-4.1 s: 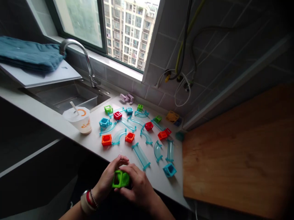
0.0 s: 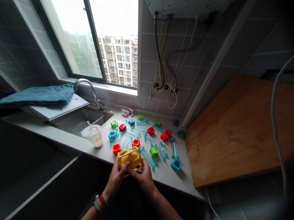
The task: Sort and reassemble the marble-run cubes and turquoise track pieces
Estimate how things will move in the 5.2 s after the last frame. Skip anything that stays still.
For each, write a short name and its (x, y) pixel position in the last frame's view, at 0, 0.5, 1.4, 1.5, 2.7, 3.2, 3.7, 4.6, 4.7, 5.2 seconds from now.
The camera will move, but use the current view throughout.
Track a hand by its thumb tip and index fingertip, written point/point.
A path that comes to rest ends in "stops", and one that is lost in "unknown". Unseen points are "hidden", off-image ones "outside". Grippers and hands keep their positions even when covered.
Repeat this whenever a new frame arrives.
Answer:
yellow marble-run cube: (134, 153) (123, 176) (122, 172) (122, 174) (131, 158) (131, 155) stops
yellow marble-run cube: (136, 164) (126, 189) (128, 180) (129, 182) (122, 175) (125, 176) (130, 171) (139, 157) (140, 157) (147, 143)
yellow marble-run cube: (126, 168) (116, 196) (121, 186) (122, 189) (114, 185) (117, 186) (118, 186) (123, 190) (124, 190) (125, 192)
yellow marble-run cube: (124, 157) (112, 182) (116, 175) (116, 178) (108, 177) (112, 177) (112, 177) (121, 178) (122, 178) (122, 180)
left hand: (127, 161)/(127, 153) (116, 178)/(113, 172) (123, 176)/(114, 170) (125, 180)/(113, 172) (119, 173)/(108, 170) (122, 173)/(110, 169) (119, 174)/(113, 171) (128, 178)/(123, 173) (129, 179)/(124, 174) (129, 181)/(124, 173)
right hand: (131, 170)/(136, 157) (125, 173)/(123, 174) (126, 167)/(123, 168) (125, 169)/(124, 170) (130, 160)/(133, 160) (133, 158)/(135, 155) (131, 169)/(130, 166) (139, 156)/(137, 151) (139, 160)/(136, 152) (149, 143)/(148, 137)

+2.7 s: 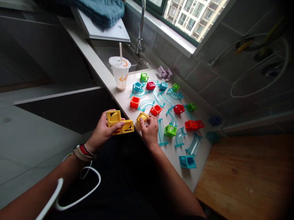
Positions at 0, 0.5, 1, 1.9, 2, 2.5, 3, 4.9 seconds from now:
yellow marble-run cube: (127, 126) (129, 129) (137, 129) (152, 123) (153, 124) (171, 116) (184, 117) (182, 118)
yellow marble-run cube: (116, 130) (118, 132) (119, 133) (122, 140) (123, 141) (124, 143) (119, 146) (201, 131)
yellow marble-run cube: (114, 117) (116, 120) (117, 120) (125, 128) (126, 129) (127, 132) (123, 134) hidden
left hand: (126, 122)/(117, 112) (128, 125)/(119, 113) (126, 123)/(121, 117) (132, 133)/(129, 126) (132, 135)/(130, 127) (131, 137)/(130, 126) (125, 141)/(128, 128) unknown
right hand: (142, 118)/(145, 121) (147, 119)/(149, 118) (139, 128)/(139, 124) (153, 122)/(154, 116) (150, 126)/(152, 116) (174, 117)/(177, 109) (183, 114)/(187, 112) (202, 133)/(205, 138)

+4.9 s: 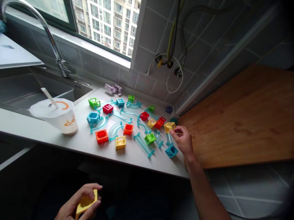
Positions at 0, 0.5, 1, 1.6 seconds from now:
yellow marble-run cube: hidden hidden (103, 170) (115, 112)
right hand: (171, 130)/(174, 131) (164, 132)/(167, 132) (138, 161)/(139, 164) (96, 179)/(104, 174)

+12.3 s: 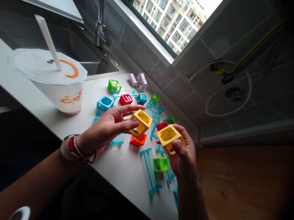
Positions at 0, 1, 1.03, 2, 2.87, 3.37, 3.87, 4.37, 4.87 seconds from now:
yellow marble-run cube: (170, 139) (168, 136) (168, 136) (170, 155) (179, 127) (220, 195) (211, 216) outside (182, 188)
yellow marble-run cube: (168, 142) (168, 142) (168, 142) (168, 142) (168, 142) (168, 142) (168, 142) (168, 141) (172, 135)
yellow marble-run cube: (140, 123) (149, 132) (148, 132) (145, 149) (163, 117) (214, 166) outside (220, 214) (193, 168)
left hand: (141, 122)/(146, 109) (155, 144)/(151, 118) (155, 146)/(152, 118) (152, 163)/(158, 125) (178, 126)/(172, 118) (228, 163)/(233, 179) unknown
right hand: (171, 140)/(171, 128) (161, 143)/(168, 128) (160, 144)/(168, 128) (161, 167)/(175, 142) (197, 139)/(201, 126) outside/(271, 195) (217, 177)/(201, 172) (168, 143)/(167, 134) (175, 136)/(176, 132)

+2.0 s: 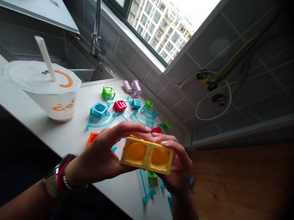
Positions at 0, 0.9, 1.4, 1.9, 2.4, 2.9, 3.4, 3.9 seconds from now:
yellow marble-run cube: (160, 159) (170, 132) (212, 195) (202, 219) outside (175, 192) (161, 151) (165, 158)
yellow marble-run cube: (161, 146) (161, 146) (161, 146) (161, 146) (162, 146) (166, 140) (192, 145) (185, 149)
yellow marble-run cube: (136, 153) (160, 124) (206, 167) outside (208, 217) (186, 171) (173, 130) (176, 139)
left hand: (143, 167)/(147, 130) (166, 131)/(162, 123) (213, 163)/(219, 179) unknown
right hand: (151, 171)/(163, 145) (185, 142)/(189, 130) (272, 197)/(251, 191) (206, 179)/(192, 174) (162, 147)/(161, 138) (169, 140)/(169, 136) (207, 148)/(202, 137) (185, 148)/(187, 139)

